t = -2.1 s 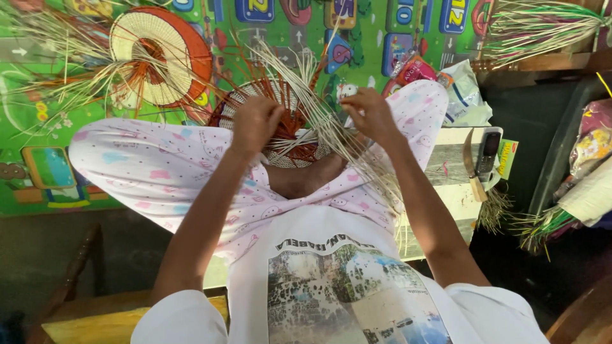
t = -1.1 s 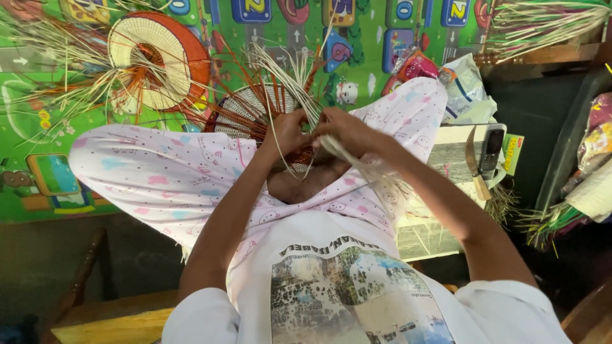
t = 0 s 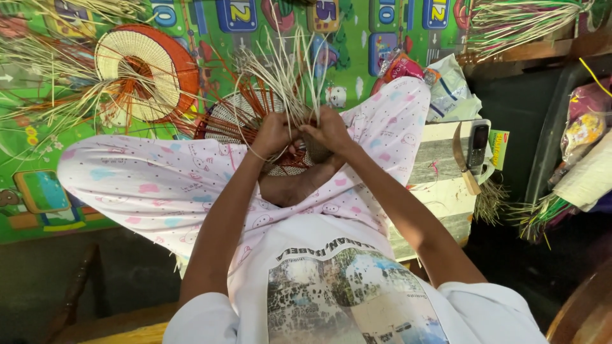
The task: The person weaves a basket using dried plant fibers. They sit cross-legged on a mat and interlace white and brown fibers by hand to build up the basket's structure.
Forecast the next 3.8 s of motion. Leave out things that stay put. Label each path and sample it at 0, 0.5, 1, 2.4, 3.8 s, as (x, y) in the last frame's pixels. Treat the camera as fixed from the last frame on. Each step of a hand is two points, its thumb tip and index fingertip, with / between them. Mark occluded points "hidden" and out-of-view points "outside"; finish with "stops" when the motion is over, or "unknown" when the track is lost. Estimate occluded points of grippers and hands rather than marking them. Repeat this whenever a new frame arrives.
right hand: (298, 134)/(305, 122) (304, 124)/(308, 115) (301, 120)/(305, 113) (310, 126)/(310, 120) (311, 125)/(312, 120)

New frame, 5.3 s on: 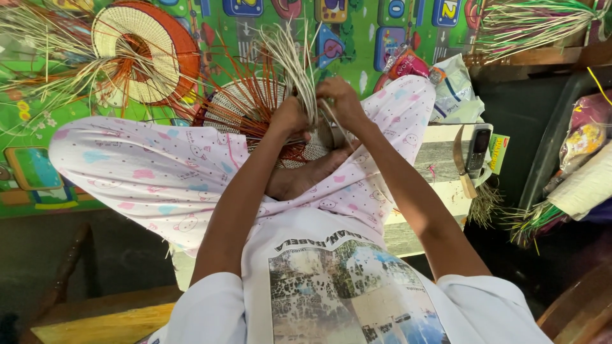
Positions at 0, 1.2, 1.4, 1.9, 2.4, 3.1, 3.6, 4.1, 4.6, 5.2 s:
bunch of white plant fibers: (300, 82) (300, 82) (299, 82) (298, 80) (298, 84) (299, 83) (302, 85) (306, 85) (303, 82) (304, 103)
left hand: (314, 124)/(308, 123) (306, 123)/(307, 124) (306, 121)/(305, 120) (308, 122)/(304, 124) (307, 122)/(303, 125) (306, 122)/(305, 124) (305, 121)/(302, 120) (303, 117)/(302, 118) (299, 106)/(294, 108) (250, 19)/(254, 17)
right hand: (316, 101)/(319, 100) (317, 111)/(320, 108) (321, 115)/(321, 110) (320, 117)/(321, 111) (318, 119)/(319, 112) (321, 108)/(323, 104) (319, 103)/(317, 102) (320, 104)/(322, 102) (305, 126)/(313, 107) (350, 141)/(350, 139)

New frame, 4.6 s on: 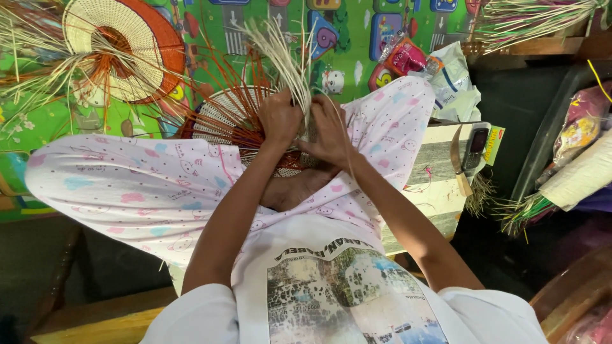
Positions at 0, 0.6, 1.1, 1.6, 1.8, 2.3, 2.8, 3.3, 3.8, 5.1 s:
brown and white woven basket: (258, 130) (269, 133) (269, 133) (269, 133) (269, 133) (241, 134) (231, 122) (239, 126) (235, 120) (229, 127)
bunch of white plant fibers: (295, 80) (297, 99) (319, 121) (318, 135) (318, 135) (299, 128) (290, 113) (290, 116) (288, 111) (292, 126)
left hand: (292, 107)/(286, 111) (234, 11)/(238, 9) unknown
right hand: (298, 132)/(307, 110) (347, 148)/(347, 146) (391, 200)/(393, 200) (396, 280)/(388, 276) (378, 154)/(372, 151) (312, 126)/(304, 119) (302, 105)/(295, 104) (300, 106)/(295, 104) (293, 98)/(295, 99) (240, 161)/(228, 152)

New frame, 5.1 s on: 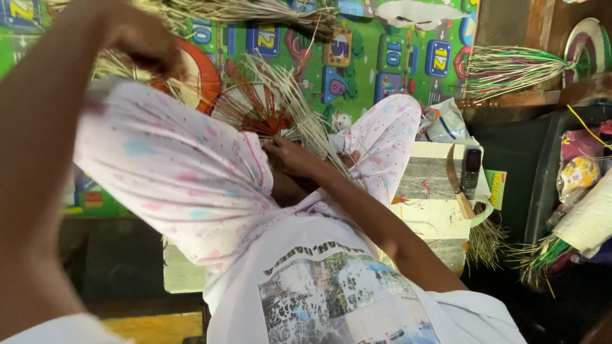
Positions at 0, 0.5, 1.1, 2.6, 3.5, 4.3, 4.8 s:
brown and white woven basket: (264, 119) (274, 118) (287, 133) (289, 143) (292, 139) (289, 134) (288, 132)
bunch of white plant fibers: (308, 126) (308, 126) (326, 133) (330, 146) (331, 143) (326, 136) (326, 135)
left hand: (173, 68)/(190, 77) (201, 241)/(187, 246) (324, 135)/(332, 127) (333, 127)/(330, 129) (335, 126)/(329, 124) (326, 126)/(323, 124) (331, 126)/(331, 123)
right hand: (267, 155)/(258, 148) (284, 157)/(270, 145) (338, 140)/(337, 131) (361, 111)/(355, 106) (358, 101)/(355, 106) (332, 141)/(327, 128) (330, 138)/(324, 129)

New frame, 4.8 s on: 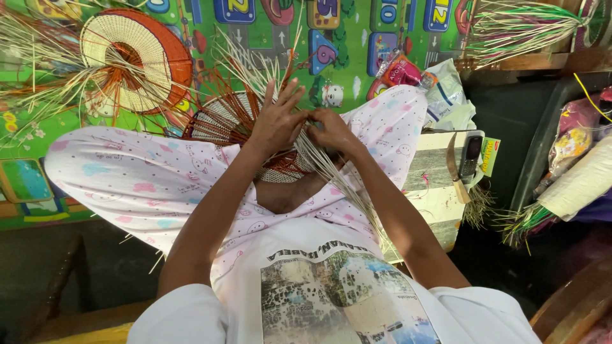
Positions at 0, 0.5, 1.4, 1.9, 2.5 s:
bunch of white plant fibers: (302, 138) (300, 136) (302, 133) (295, 130) (294, 123)
left hand: (308, 119)/(309, 114) (304, 116)/(300, 114) (302, 113)/(292, 115) (282, 134)/(272, 143) (255, 157)/(252, 162)
right hand: (308, 127)/(301, 115) (305, 127)/(300, 115) (307, 119)/(300, 112) (301, 119)/(300, 118) (298, 121)/(296, 116)

